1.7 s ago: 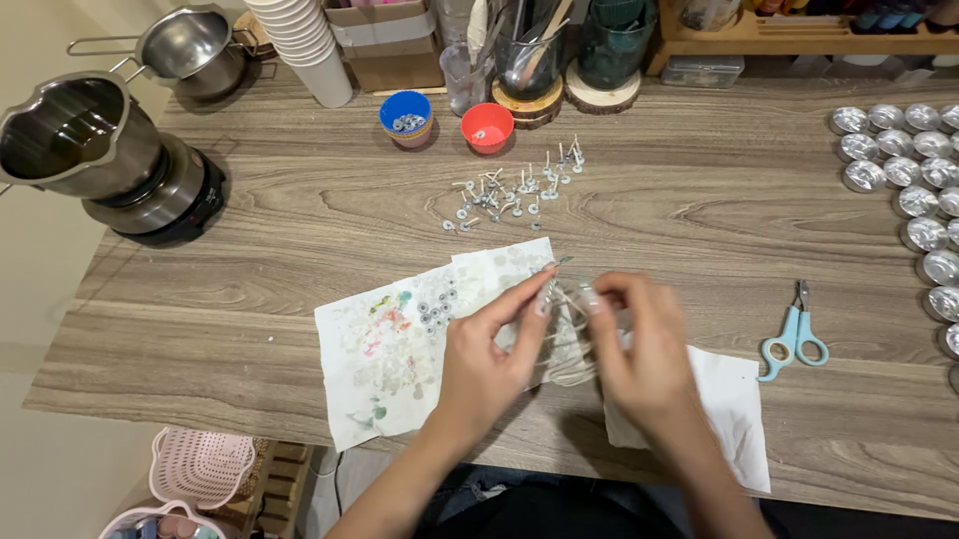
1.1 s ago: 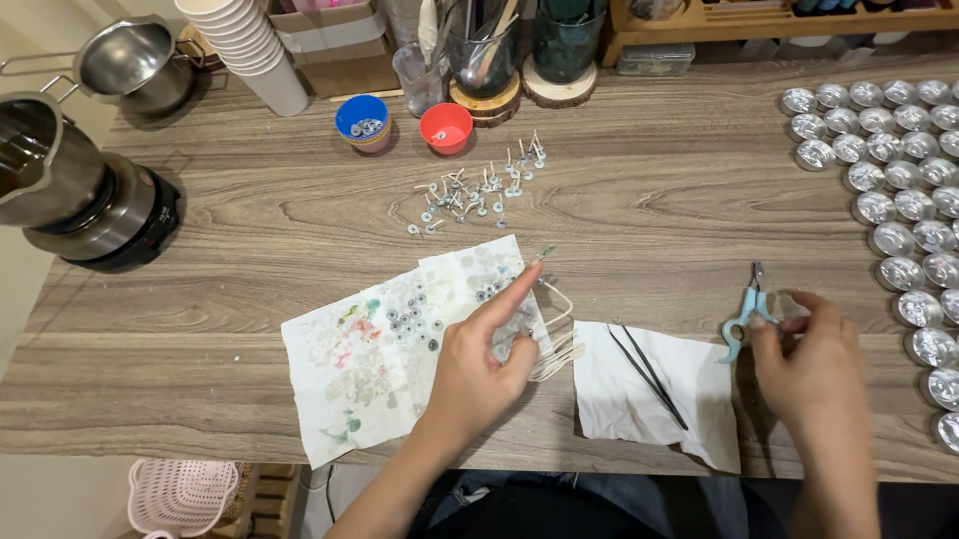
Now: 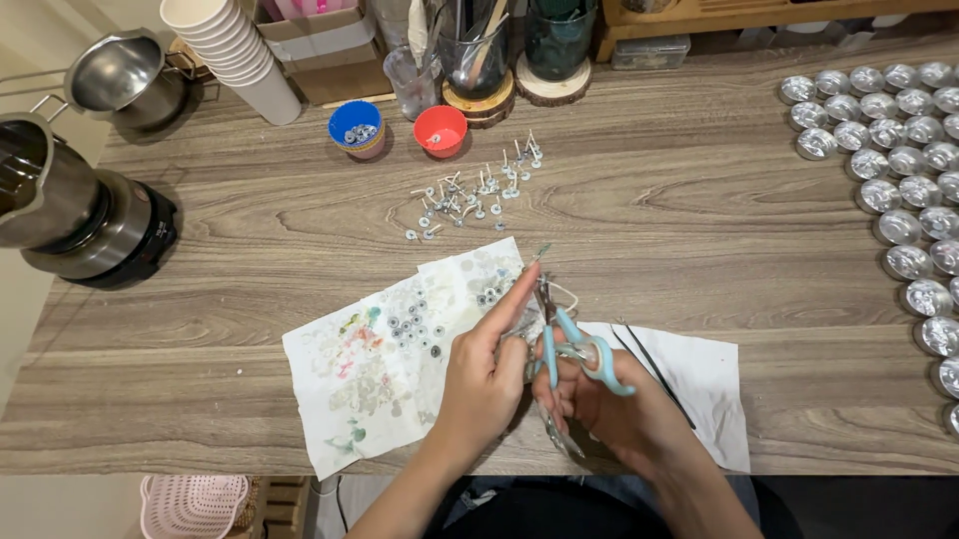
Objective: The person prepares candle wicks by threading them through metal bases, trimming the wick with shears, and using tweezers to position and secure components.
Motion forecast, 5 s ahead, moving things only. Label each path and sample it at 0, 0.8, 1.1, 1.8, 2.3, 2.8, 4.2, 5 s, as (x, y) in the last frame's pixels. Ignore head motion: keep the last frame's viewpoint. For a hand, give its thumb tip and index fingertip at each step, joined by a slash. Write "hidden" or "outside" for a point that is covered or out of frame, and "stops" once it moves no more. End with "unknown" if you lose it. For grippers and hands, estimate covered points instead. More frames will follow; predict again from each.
light blue shears: (563, 332) (570, 322) (571, 323) (637, 327) (769, 289) (752, 282) (732, 286) (732, 286)
bundle of white wick string: (560, 302) (562, 299) (564, 299) (547, 351) (547, 351) (547, 351) (550, 354) (562, 371)
metal wick base with wick: (536, 279) (541, 277) (544, 278) (459, 243) (440, 240) (421, 237) stops
metal wick base with wick: hidden hidden hidden hidden hidden hidden (477, 293) (487, 276)
left hand: (513, 341)/(532, 268) (515, 342)/(534, 268) (514, 343)/(535, 269) (457, 249)/(455, 222) (449, 264)/(434, 238) (488, 299)/(479, 286) (488, 305)/(467, 287) (480, 290)/(474, 270)
right hand: (581, 342)/(540, 364) (602, 329)/(546, 357) (601, 325)/(545, 347) (632, 345)/(603, 322) (760, 317)/(796, 276) (744, 299)/(735, 260) (585, 317)/(591, 316) (574, 319)/(569, 316)

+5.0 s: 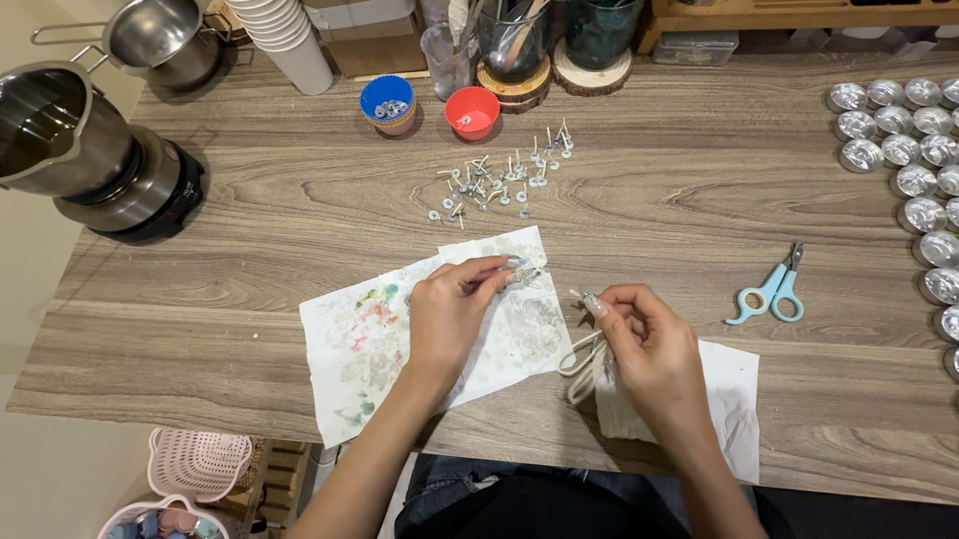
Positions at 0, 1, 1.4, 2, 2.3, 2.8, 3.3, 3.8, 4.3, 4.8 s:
bundle of white wick string: (584, 364) (557, 392) (552, 386) (559, 377) (562, 378) (562, 367) (554, 357) (560, 362) (560, 360) (572, 357)
metal wick base with wick: (515, 264) (537, 283) (537, 279) (537, 276) (542, 275) (551, 274) (552, 276) (556, 274) (554, 276) (565, 282)
left hand: (508, 277)/(502, 257) (518, 276)/(545, 281) (520, 279)/(542, 283) (526, 282)/(546, 281) (529, 281)/(547, 283) (538, 280)/(565, 279) (539, 284)/(561, 285) (540, 284)/(563, 286) (539, 285)/(565, 291) (560, 290)/(568, 275)
right hand: (600, 313)/(595, 310) (558, 315)/(589, 245) (564, 311)/(592, 245) (566, 305)/(587, 237) (563, 304)/(589, 237) (579, 297)/(617, 247) (579, 295)/(613, 244) (571, 299)/(600, 242) (568, 301)/(590, 246) (580, 283)/(627, 214)

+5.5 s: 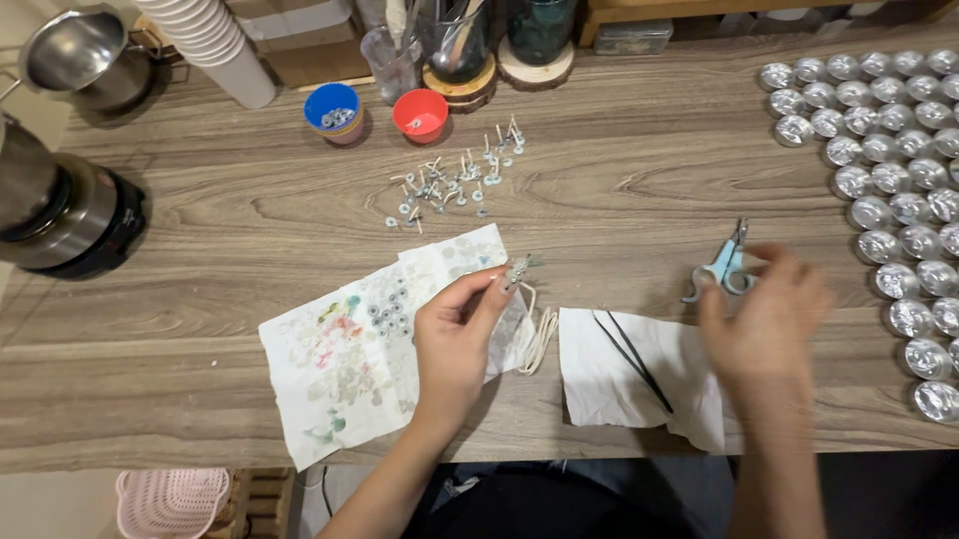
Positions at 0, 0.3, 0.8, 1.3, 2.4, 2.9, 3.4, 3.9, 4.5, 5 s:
light blue shears: (727, 265) (736, 261) (555, 349) (541, 321) (629, 308) (693, 271) (673, 276) stops
bundle of white wick string: (536, 335) (539, 331) (521, 332) (506, 338) (522, 325) (522, 325) (522, 325) (504, 321) (519, 321) (512, 317)
metal wick base with wick: (514, 279) (517, 271) (512, 266) (518, 264) (416, 224) (400, 224) stops
round metal wick base: hidden hidden hidden hidden hidden hidden (461, 270) (427, 264) (437, 281) (447, 286)
left hand: (506, 285)/(510, 271) (507, 277)/(511, 264) (502, 272)/(517, 262) (504, 272)/(526, 271) (422, 223)/(413, 192) (470, 287)/(442, 271) (453, 285)/(448, 294) (425, 270)/(425, 295) (430, 288)/(434, 320) (442, 292)/(446, 326)
right hand: (698, 286)/(747, 252) (714, 281)/(782, 242) (566, 373)/(529, 367) (567, 330)/(521, 345) (634, 326)/(619, 294) (700, 292)/(712, 255) (588, 285)/(611, 266) (522, 265)/(533, 257) (523, 273)/(537, 271) (551, 284)/(556, 273)

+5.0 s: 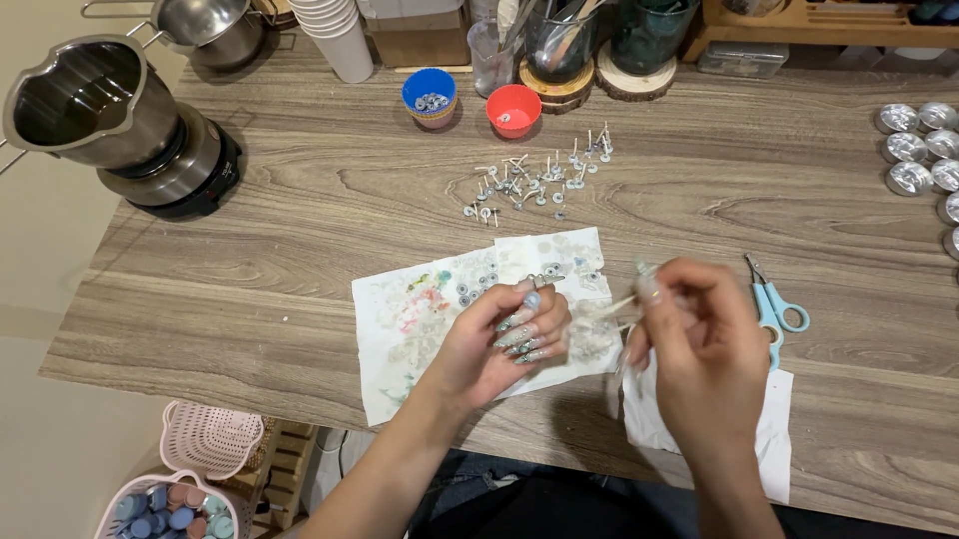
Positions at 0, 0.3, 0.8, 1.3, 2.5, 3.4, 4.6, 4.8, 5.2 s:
bundle of white wick string: (599, 322) (547, 369) (594, 365) (578, 320) (588, 322) (589, 312) (614, 325) (612, 328) (603, 318)
round metal wick base: (533, 281) (541, 278) (551, 285) (560, 310) (573, 315) (574, 304) (557, 273) (561, 274) (568, 275)
left hand: (526, 286)/(526, 320) (528, 286)/(530, 321) (536, 287)/(536, 319) (549, 298)/(568, 310) (561, 302)/(577, 315) (563, 301)/(581, 311) (543, 281)/(563, 269) (537, 276)/(571, 268) (542, 277)/(577, 270)
right hand: (647, 295)/(653, 285) (607, 316)/(602, 310) (608, 308)/(609, 260) (584, 316)/(616, 248) (601, 311)/(620, 256) (603, 294)/(609, 246) (640, 281)/(667, 230) (630, 285)/(649, 235) (627, 277)/(637, 227)

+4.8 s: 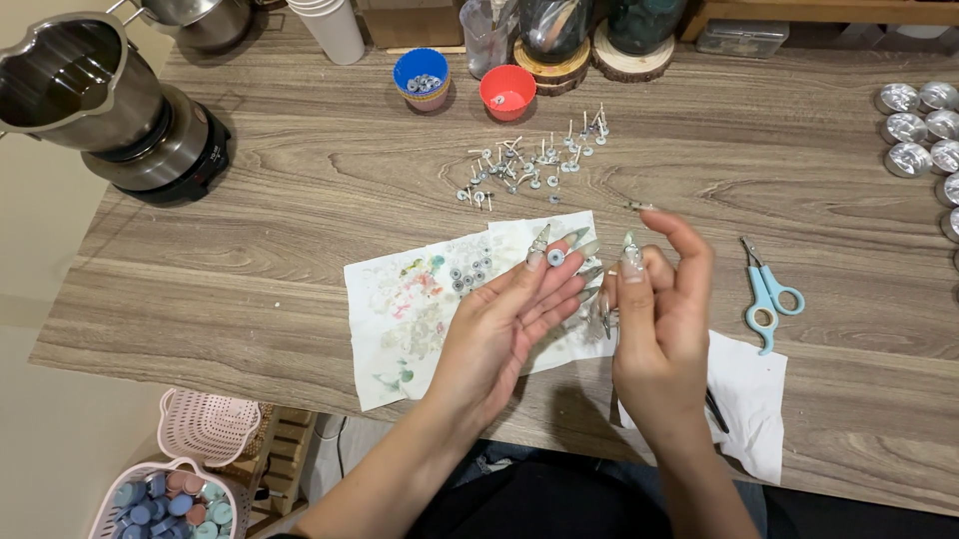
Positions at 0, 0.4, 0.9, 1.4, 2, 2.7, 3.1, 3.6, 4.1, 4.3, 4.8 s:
black tweezers: (713, 407) (713, 407) (713, 407) (713, 407) (713, 407) (713, 407) (713, 407) (713, 407) (743, 375) (829, 341) (670, 296)
bundle of white wick string: (607, 311) (599, 302) (588, 298) (588, 272) (599, 263) (669, 310) (679, 308) (639, 287) stops
round metal wick base: (556, 258) (563, 259) (575, 263) (581, 266) (593, 260) (566, 250) (576, 251) (546, 242) (592, 257) (603, 264) (605, 261)
left hand: (531, 260)/(566, 252) (536, 261)/(572, 254) (552, 272)/(578, 254) (568, 288)/(588, 253) (586, 309)/(588, 255) (549, 274)/(556, 241) (556, 272)/(563, 242) (521, 247)/(550, 237) (556, 261)/(593, 243) (565, 266)/(605, 252) (562, 269)/(602, 252)
right hand: (626, 268)/(646, 217) (623, 260)/(634, 209) (601, 264)/(644, 204) (608, 265)/(655, 214) (613, 267)/(671, 222) (580, 258)/(592, 206) (588, 250)/(593, 201) (693, 341)/(746, 320) (740, 380)/(779, 304) (826, 344)/(815, 305) (687, 324)/(663, 300)

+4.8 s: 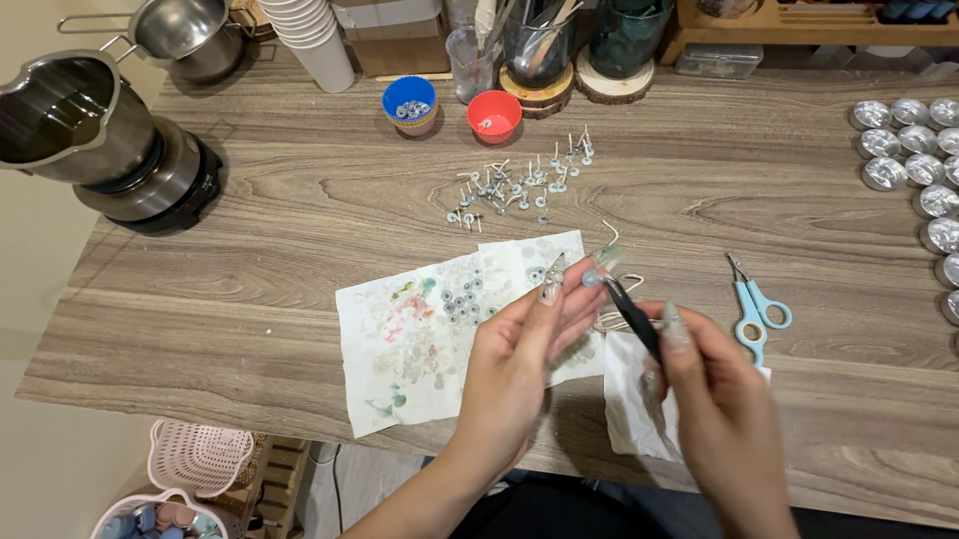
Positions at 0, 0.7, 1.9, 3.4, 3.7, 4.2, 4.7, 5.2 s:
black tweezers: (637, 319) (664, 329) (622, 329) (618, 381) (619, 375) (655, 372) stops
round metal wick base: (590, 279) (597, 280) (607, 305) (581, 334) (579, 334) (611, 324) (611, 306) (561, 297)
left hand: (548, 288)/(588, 270) (549, 288)/(591, 266) (611, 342)/(601, 292) (575, 320)/(565, 339) (576, 318)/(571, 350) (600, 327)/(617, 294) (592, 309)/(608, 289) (549, 314)/(573, 282)
right hand: (673, 337)/(650, 314) (661, 341)/(674, 327) (621, 356)/(606, 350) (622, 377)/(627, 423) (613, 378)/(608, 365) (640, 366)/(628, 355) (656, 379)/(651, 371) (662, 325)/(701, 295)

